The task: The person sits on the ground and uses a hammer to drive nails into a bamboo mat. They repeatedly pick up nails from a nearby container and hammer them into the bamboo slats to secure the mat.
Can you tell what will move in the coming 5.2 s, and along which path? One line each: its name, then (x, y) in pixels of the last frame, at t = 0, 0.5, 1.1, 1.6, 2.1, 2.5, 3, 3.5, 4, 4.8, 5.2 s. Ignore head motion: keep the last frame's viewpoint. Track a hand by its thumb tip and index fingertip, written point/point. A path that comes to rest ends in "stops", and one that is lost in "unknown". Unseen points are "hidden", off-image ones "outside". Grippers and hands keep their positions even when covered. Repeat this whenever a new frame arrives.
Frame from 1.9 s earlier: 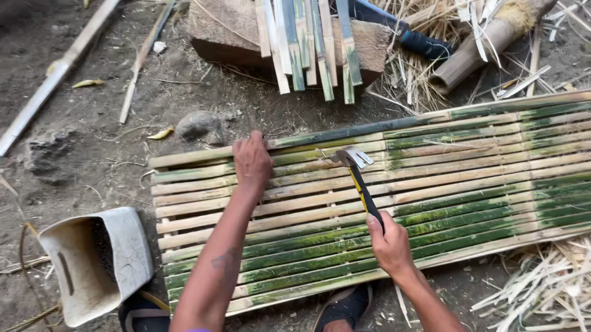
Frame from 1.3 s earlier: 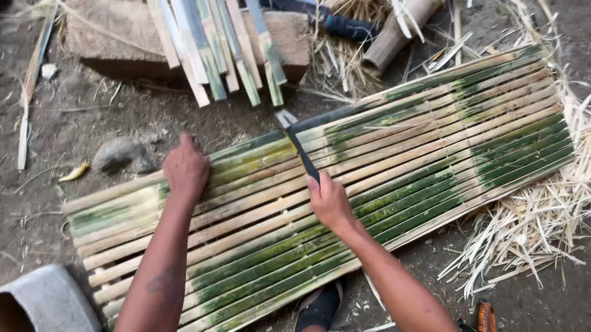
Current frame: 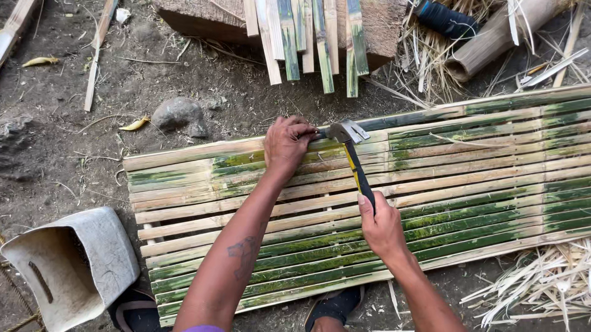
claw hammer with black and yellow handle: (355, 164) (353, 172) (352, 177) (360, 174) (366, 174) (360, 169) (381, 180) (414, 203) (350, 179) (262, 246) (135, 221)
left hand: (313, 136)/(315, 133) (310, 136)/(308, 138) (305, 134)/(306, 132) (315, 134)/(315, 132) (317, 137)/(316, 136) (311, 134)/(313, 126) (299, 141)/(287, 128) (300, 136)/(278, 111) (299, 139)/(276, 110) (52, 267)/(54, 260) (91, 259)/(97, 259)
right hand: (361, 197)/(364, 204) (358, 201)/(363, 206) (358, 209)/(364, 214) (367, 207)/(369, 215) (369, 206)/(371, 211) (362, 201)/(362, 208) (381, 230)/(374, 230) (381, 236)/(376, 221) (355, 210)/(360, 212) (293, 280)/(315, 277) (151, 253)/(175, 259)

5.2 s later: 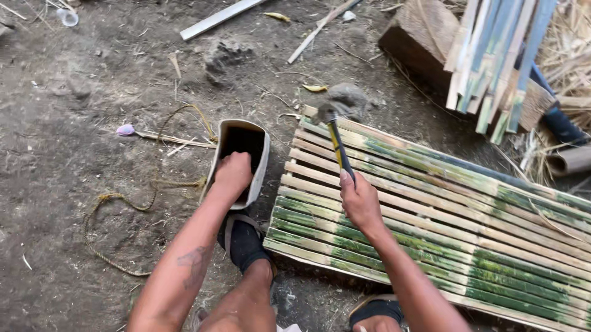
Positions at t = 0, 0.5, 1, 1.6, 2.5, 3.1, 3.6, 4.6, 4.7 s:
claw hammer with black and yellow handle: (339, 148) (331, 158) (325, 134) (327, 136) (333, 124) (326, 117) (327, 121) (325, 131) (348, 149)
left hand: (245, 165)/(245, 167) (245, 149)/(238, 154) (235, 155)/(235, 156) (301, 103)/(301, 98) (300, 104)/(305, 102) (317, 108)/(294, 99) (272, 140)/(273, 122) (243, 140)/(237, 140) (244, 133)/(235, 134)
right hand: (343, 174)/(344, 189) (331, 184)/(335, 195) (327, 154)/(338, 161) (326, 162)/(332, 173) (326, 153)/(331, 165) (325, 145)/(328, 159) (323, 149)/(327, 162) (327, 155)/(335, 169) (359, 174)/(369, 183)

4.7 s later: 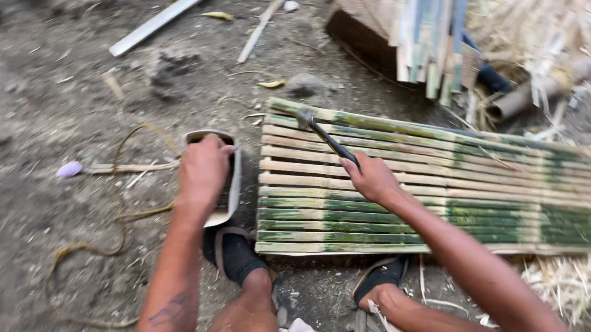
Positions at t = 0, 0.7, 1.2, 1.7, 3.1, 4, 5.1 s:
claw hammer with black and yellow handle: (330, 141) (438, 176) (456, 159) (451, 157) (450, 159) (503, 166) (444, 155)
left hand: (230, 148)/(220, 151) (418, 114)/(421, 114) (409, 123)/(412, 120) (414, 129)/(416, 127) (413, 132)/(411, 126) (411, 148)/(412, 127) (409, 154)/(413, 129)
right hand: (345, 161)/(355, 168) (445, 201)/(438, 212) (464, 177)/(463, 187) (458, 180)/(453, 191) (455, 181)/(452, 189) (488, 177)/(475, 181) (450, 177)/(450, 185)

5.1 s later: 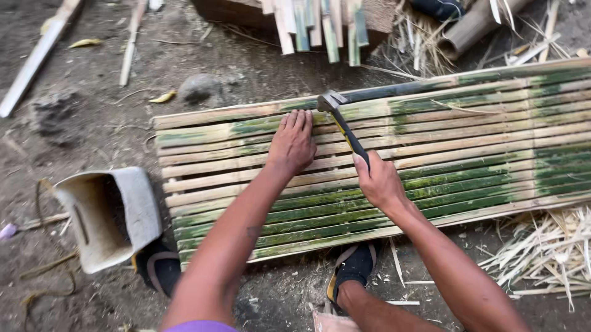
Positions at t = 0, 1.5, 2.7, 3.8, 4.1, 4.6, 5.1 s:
claw hammer with black and yellow handle: (346, 131) (185, 159) (158, 154) (153, 155) (167, 153) (167, 138) (146, 202)
left hand: (311, 137)/(307, 108) (106, 171)/(102, 174) (154, 135)/(151, 131) (153, 156)/(138, 137) (156, 156)/(140, 138) (120, 187)/(101, 168) (124, 188)/(116, 183)
right hand: (356, 156)/(364, 164) (190, 185)/(205, 190) (169, 181)/(187, 187) (164, 180)/(181, 182) (168, 181)/(186, 182) (175, 168)/(193, 173) (156, 228)/(176, 235)

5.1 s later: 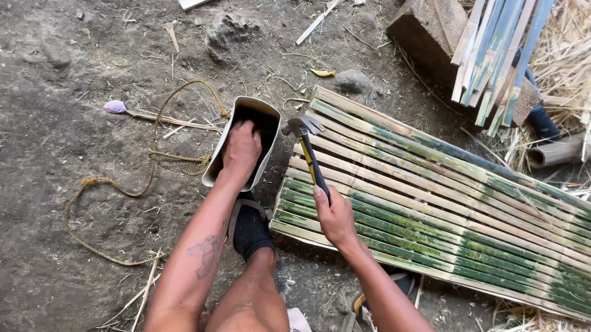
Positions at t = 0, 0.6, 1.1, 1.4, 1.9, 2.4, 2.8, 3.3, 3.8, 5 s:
claw hammer with black and yellow handle: (311, 160) (376, 200) (475, 187) (478, 192) (465, 205) (490, 207) (503, 208) (475, 205) (480, 207) (483, 200)
small metal nail: hidden hidden hidden (444, 153) (449, 161) (447, 170) (448, 171) (452, 168) hidden hidden
left hand: (258, 133)/(252, 125) (280, 135)/(276, 132) (414, 150)/(414, 157) (445, 153)/(444, 152) (446, 163)/(449, 160) (447, 171)/(445, 170) (448, 172)/(446, 170) (450, 167)/(453, 165) (424, 164)/(417, 155) (416, 162)/(415, 146)
right hand: (316, 188)/(317, 200) (402, 226)/(405, 227) (472, 210)/(464, 218) (479, 216)/(471, 222) (467, 231)/(462, 235) (490, 236)/(471, 242) (502, 235)/(486, 238) (475, 227)/(468, 235) (480, 228)/(472, 235) (481, 222)/(473, 226)

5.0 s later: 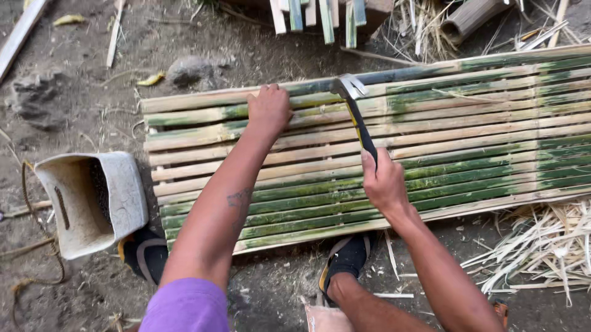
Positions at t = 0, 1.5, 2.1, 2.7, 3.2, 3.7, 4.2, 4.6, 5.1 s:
claw hammer with black and yellow handle: (360, 125) (202, 169) (150, 173) (165, 149) (177, 166) (178, 171) (177, 160) (156, 158) (185, 161)
small metal nail: hidden hidden hidden hidden (63, 176) (133, 134) (147, 133) stops
left hand: (290, 115)/(283, 98) (116, 193)/(121, 190) (75, 195)/(78, 199) (116, 179)/(104, 168) (60, 177)/(63, 178) (131, 136)/(131, 131) (147, 137)/(144, 130) stops
right hand: (364, 154)/(368, 159) (223, 184)/(247, 189) (165, 200)/(185, 209) (177, 179)/(196, 187) (185, 193)/(198, 201) (183, 198)/(198, 203) (185, 190)/(200, 199) (169, 188)/(188, 192) (194, 188)/(213, 195)

